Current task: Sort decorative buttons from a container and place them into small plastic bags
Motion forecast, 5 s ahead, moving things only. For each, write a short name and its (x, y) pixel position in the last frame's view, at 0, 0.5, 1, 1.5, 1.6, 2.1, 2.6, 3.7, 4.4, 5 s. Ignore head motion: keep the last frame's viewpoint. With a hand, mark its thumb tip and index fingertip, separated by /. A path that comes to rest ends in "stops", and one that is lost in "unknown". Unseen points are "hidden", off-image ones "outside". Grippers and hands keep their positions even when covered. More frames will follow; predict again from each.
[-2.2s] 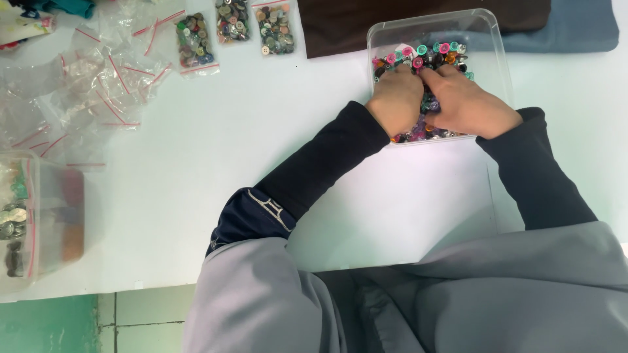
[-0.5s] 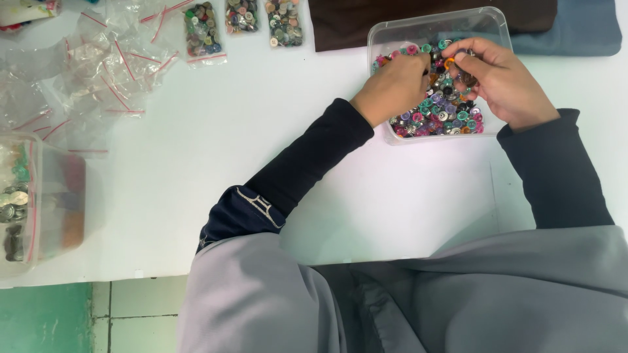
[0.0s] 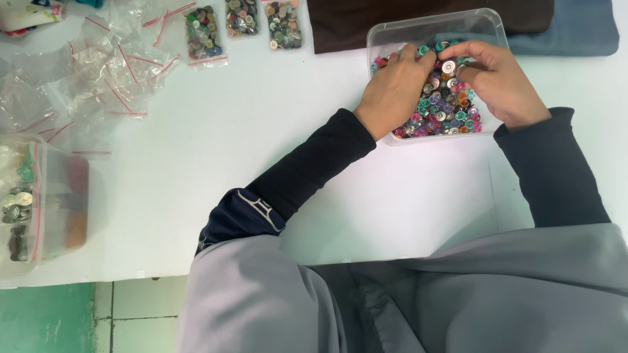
left hand: (401, 83)/(425, 69) (430, 115)/(423, 72) (410, 143)/(418, 72) (420, 68)/(428, 32) (424, 88)/(434, 42) (405, 113)/(412, 76) (411, 139)/(429, 69) (400, 84)/(423, 68) (406, 89)/(410, 95) (392, 98)/(406, 102)
right hand: (457, 70)/(439, 57) (430, 114)/(419, 68) (420, 143)/(418, 70) (448, 73)/(445, 50) (458, 71)/(448, 52) (435, 101)/(433, 69) (423, 140)/(425, 64) (463, 69)/(457, 51) (431, 97)/(438, 102) (418, 101)/(429, 96)

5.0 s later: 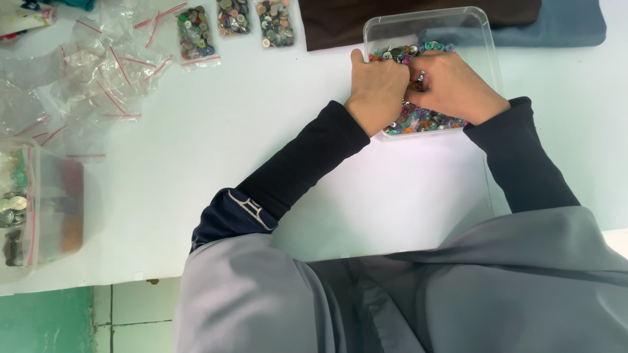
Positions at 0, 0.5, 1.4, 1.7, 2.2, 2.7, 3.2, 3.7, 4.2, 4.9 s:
small black button: hidden hidden hidden hidden hidden hidden hidden (442, 93) (450, 67) (349, 89)
left hand: (382, 93)/(395, 97) (383, 74)/(397, 81) (296, 105)/(292, 97) (297, 108)/(293, 100) (296, 110)/(293, 101) (323, 78)/(318, 56) (394, 97)/(400, 107) (383, 93)/(398, 98) (405, 75)/(419, 57) (347, 53)/(348, 50)
right hand: (407, 95)/(417, 90) (410, 81)/(414, 87) (310, 111)/(298, 106) (319, 106)/(312, 95) (316, 103)/(312, 92) (337, 93)/(322, 74) (428, 121)/(425, 98) (436, 103)/(429, 95) (441, 83)/(444, 63) (398, 65)/(400, 59)

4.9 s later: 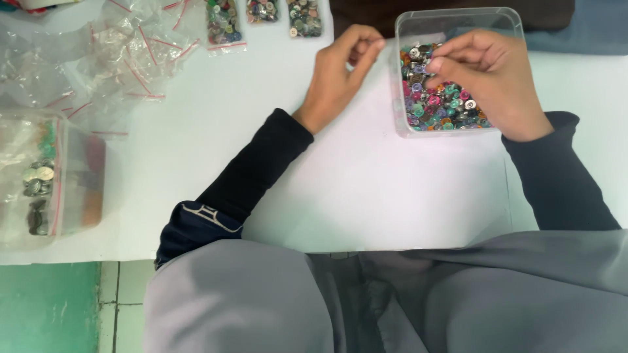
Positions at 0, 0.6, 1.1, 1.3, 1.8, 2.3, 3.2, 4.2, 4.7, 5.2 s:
small black button: (316, 101) (316, 101) (316, 101) (315, 91) stops
small black button: (374, 86) (296, 99) (296, 93) stops
left hand: (380, 48)/(380, 45) (281, 97)/(285, 87) (278, 95)/(277, 88) (280, 95)/(277, 87) (281, 96)/(277, 87) (321, 78)/(318, 55) (418, 113)/(426, 70) (463, 58)/(471, 40) (456, 66)/(456, 65) (463, 68)/(463, 66)
right hand: (431, 64)/(433, 58) (298, 101)/(296, 96) (304, 101)/(302, 81) (313, 95)/(314, 91) (328, 93)/(324, 79) (339, 90)/(332, 60) (449, 125)/(446, 74) (491, 58)/(466, 39) (492, 62)/(464, 40) (492, 64)/(463, 49)

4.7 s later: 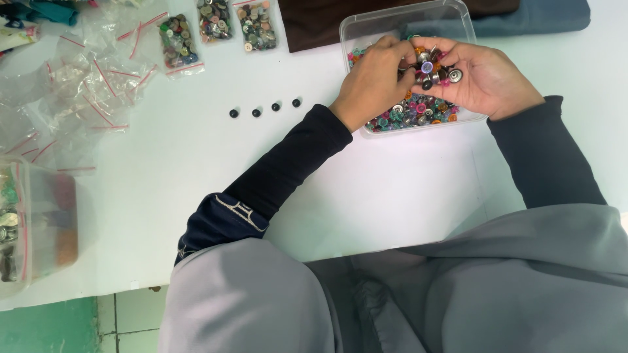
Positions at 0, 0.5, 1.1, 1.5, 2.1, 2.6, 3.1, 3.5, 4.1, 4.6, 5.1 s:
small black button: hidden hidden (406, 57) (414, 56) (273, 110) (270, 118) (273, 112) (265, 112) stops
small black button: hidden hidden (427, 73) (398, 71) (349, 67) (299, 112) (298, 108) (292, 109) stops
left hand: (409, 70)/(409, 69) (416, 72)/(416, 69) (405, 66)/(401, 56) (419, 62)/(414, 54) (282, 110)/(276, 107) (276, 116)/(273, 113) (278, 111)/(269, 108) (285, 107)/(274, 98) (371, 84)/(386, 87) (361, 85)/(379, 98) (381, 58)/(387, 54)
right hand: (441, 64)/(413, 44) (441, 66)/(412, 54) (431, 53)/(411, 41) (431, 39)/(433, 70) (352, 74)/(337, 47) (297, 116)/(300, 109) (295, 112)/(301, 97) (295, 117)/(299, 101) (417, 57)/(406, 40) (416, 78)/(404, 55) (423, 56)/(409, 46)

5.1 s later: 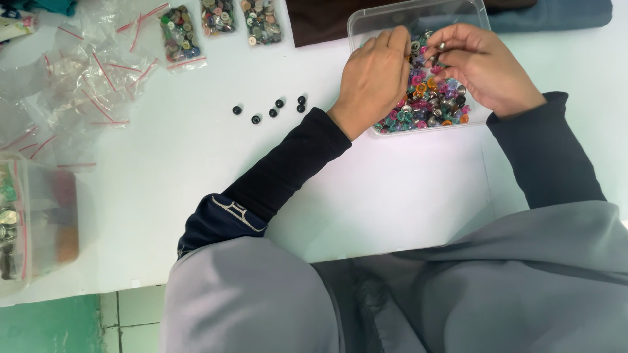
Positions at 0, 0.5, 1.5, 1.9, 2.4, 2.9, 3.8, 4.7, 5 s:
small black button: hidden hidden (407, 55) (378, 40) hidden hidden (223, 121) stops
small black button: hidden hidden (424, 59) (421, 50) (250, 119) (256, 74) (254, 119) (251, 117) (250, 116)
left hand: (397, 59)/(403, 54) (392, 60)/(407, 45) (403, 59)/(408, 53) (377, 45)/(384, 33) (220, 106)/(217, 104) (222, 111)/(223, 109) (230, 123)/(231, 117) (237, 105)/(232, 83) (334, 77)/(339, 60)
right hand: (441, 57)/(426, 46) (419, 87)/(401, 66) (425, 65)/(414, 57) (425, 54)/(412, 50) (259, 120)/(250, 115) (261, 78)/(255, 73) (262, 115)/(254, 118) (260, 109)/(251, 94) (382, 44)/(382, 30)

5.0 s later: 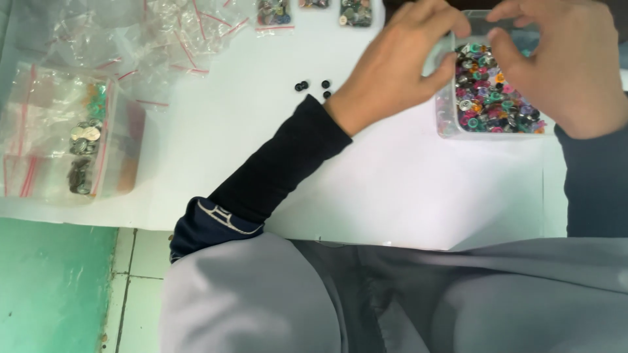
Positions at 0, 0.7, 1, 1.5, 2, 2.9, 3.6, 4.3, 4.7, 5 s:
small black button: hidden hidden hidden hidden hidden hidden (507, 97) (481, 59) (460, 27) (308, 51)
small black button: hidden hidden hidden hidden hidden hidden (500, 54) (382, 55) (322, 56) (274, 56)
left hand: (449, 54)/(463, 37) (471, 112)/(483, 85) (504, 94)/(505, 84) (519, 48)/(518, 47) (517, 29)/(526, 42) (522, 26)/(539, 36) (497, 61)/(515, 38) (550, 32)/(545, 31) (377, 6)/(394, 1) (279, 57)/(291, 47)
right hand: (490, 37)/(493, 23) (493, 114)/(504, 101) (516, 93)/(514, 87) (555, 69)/(540, 44) (563, 70)/(544, 39) (546, 77)/(536, 43) (514, 103)/(500, 91) (525, 78)/(504, 69) (452, 37)/(448, 25) (314, 53)/(303, 51)

